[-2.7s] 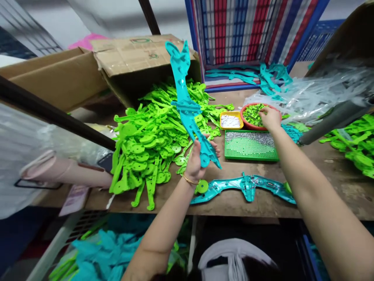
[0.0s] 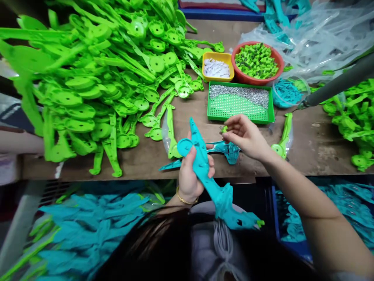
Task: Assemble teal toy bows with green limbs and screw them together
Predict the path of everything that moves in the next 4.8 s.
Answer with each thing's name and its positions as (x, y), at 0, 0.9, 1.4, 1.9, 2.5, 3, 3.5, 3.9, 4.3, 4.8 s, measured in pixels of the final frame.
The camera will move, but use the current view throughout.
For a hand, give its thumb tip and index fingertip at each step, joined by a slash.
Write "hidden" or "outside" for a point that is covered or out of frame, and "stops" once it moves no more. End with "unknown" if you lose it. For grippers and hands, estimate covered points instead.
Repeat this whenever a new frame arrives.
teal bow cover shell: (223, 199) (219, 204) (210, 189) (256, 145) (236, 144) (231, 147) (232, 150) (236, 151) (232, 148) (232, 148)
small green plug: (225, 129) (198, 147) hidden hidden hidden hidden hidden hidden hidden hidden
left hand: (195, 143)/(199, 132) (177, 146)/(200, 135) (142, 163)/(152, 150) (168, 143)/(162, 139) (147, 168)/(147, 164) (146, 166)/(145, 162) (205, 144)/(205, 138) (233, 168)/(231, 137) (233, 166)/(232, 136) (232, 164)/(232, 137)
right hand: (223, 133)/(223, 124) (200, 148)/(196, 146) (239, 203)/(227, 187) (278, 159)/(278, 141) (260, 148)/(255, 133) (254, 153)/(252, 137) (252, 155)/(250, 140) (255, 153)/(254, 142) (248, 171)/(238, 161) (245, 167)/(233, 157)

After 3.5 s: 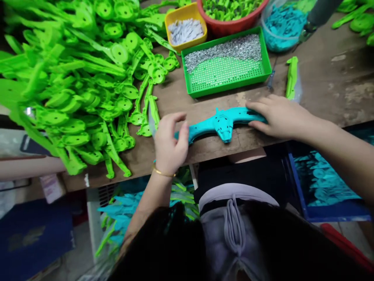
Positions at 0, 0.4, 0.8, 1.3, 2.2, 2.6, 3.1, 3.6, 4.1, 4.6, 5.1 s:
left hand: (186, 124)/(187, 117) (232, 144)/(222, 109) (230, 141)/(223, 108) (228, 139)/(224, 110) (230, 146)/(226, 113) (229, 143)/(228, 115) (232, 145)/(224, 109) (236, 149)/(226, 110) (231, 142)/(227, 110) stops
right hand: (250, 122)/(245, 106) (252, 119)/(249, 107) (247, 142)/(237, 135) (243, 138)/(230, 131) (285, 139)/(270, 129) (293, 127)/(293, 120) (295, 129)/(294, 123) (291, 126)/(293, 124) (277, 140)/(269, 133) (236, 136)/(226, 129) (237, 136)/(229, 131)

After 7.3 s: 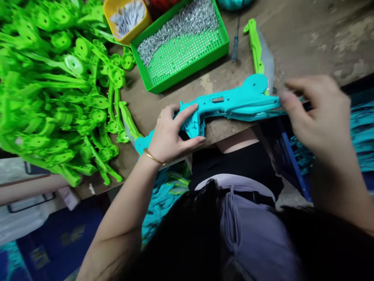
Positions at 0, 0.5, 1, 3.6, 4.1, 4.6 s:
teal bow cover shell: (191, 119) (193, 120) (196, 122) (199, 94) (199, 95) (194, 99)
teal bow base with green limbs: (196, 126) (196, 126) (196, 126) (200, 104) (201, 104) (195, 111)
right hand: (285, 98)/(284, 84) (275, 97)/(271, 99) (273, 105)/(270, 106) (260, 109)/(255, 102) (261, 110)/(257, 102) (271, 101)/(265, 103)

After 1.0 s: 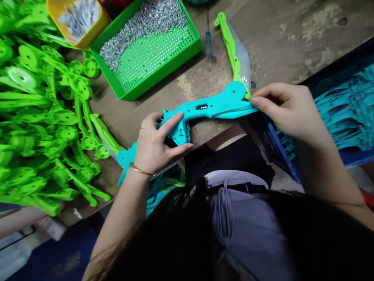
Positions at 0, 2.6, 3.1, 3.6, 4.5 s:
teal bow cover shell: (177, 127) (175, 97) (175, 99) (171, 103) (180, 123)
teal bow base with green limbs: (181, 133) (178, 109) (179, 110) (175, 116) (182, 125)
right hand: (252, 100)/(249, 102) (241, 106)/(235, 98) (242, 106)/(237, 99) (250, 96)/(246, 98) (277, 64)/(262, 86)

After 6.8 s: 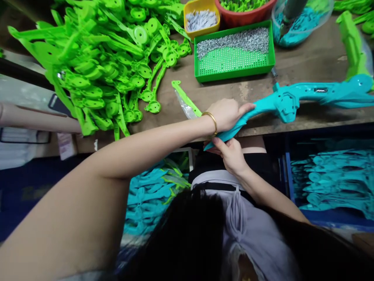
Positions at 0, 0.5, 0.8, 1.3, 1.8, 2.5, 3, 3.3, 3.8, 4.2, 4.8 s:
teal bow cover shell: (286, 102) (270, 116) (258, 115) (238, 106) (241, 106) (242, 111) (261, 113) (246, 113) (238, 112) (238, 100) (244, 103)
teal bow base with green limbs: (286, 108) (272, 120) (262, 120) (246, 109) (248, 110) (248, 116) (260, 120) (245, 119) (238, 117) (238, 106) (244, 110)
right hand: (213, 137)/(211, 139) (214, 142)/(215, 149) (208, 153)/(212, 157) (215, 153)/(222, 154) (212, 155)/(218, 149) (203, 154)/(206, 154) (183, 148)/(187, 160) (272, 86)/(272, 97) unknown

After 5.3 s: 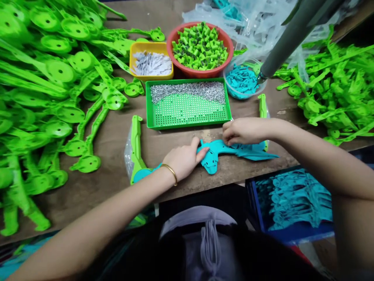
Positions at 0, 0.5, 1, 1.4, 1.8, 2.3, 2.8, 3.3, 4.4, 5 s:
gray hanging electric screwdriver: (295, 35) (295, 35) (295, 35) (295, 35) (295, 35) (154, 16) (149, 57) (149, 62) (145, 35) (152, 59)
left hand: (207, 148)/(196, 147) (206, 149)/(196, 149) (208, 149)/(198, 149) (215, 152)/(206, 151) (150, 136)/(139, 126) (139, 125)/(138, 128) (140, 126)/(142, 120) stops
right hand: (229, 144)/(229, 148) (230, 147)/(223, 140) (213, 148)/(208, 144) (215, 151)/(215, 149) (258, 62)/(297, 20) (97, 50)/(116, 31) (101, 69)/(120, 68) (99, 74)/(119, 74) (72, 38)/(92, 27) (106, 71)/(122, 71)

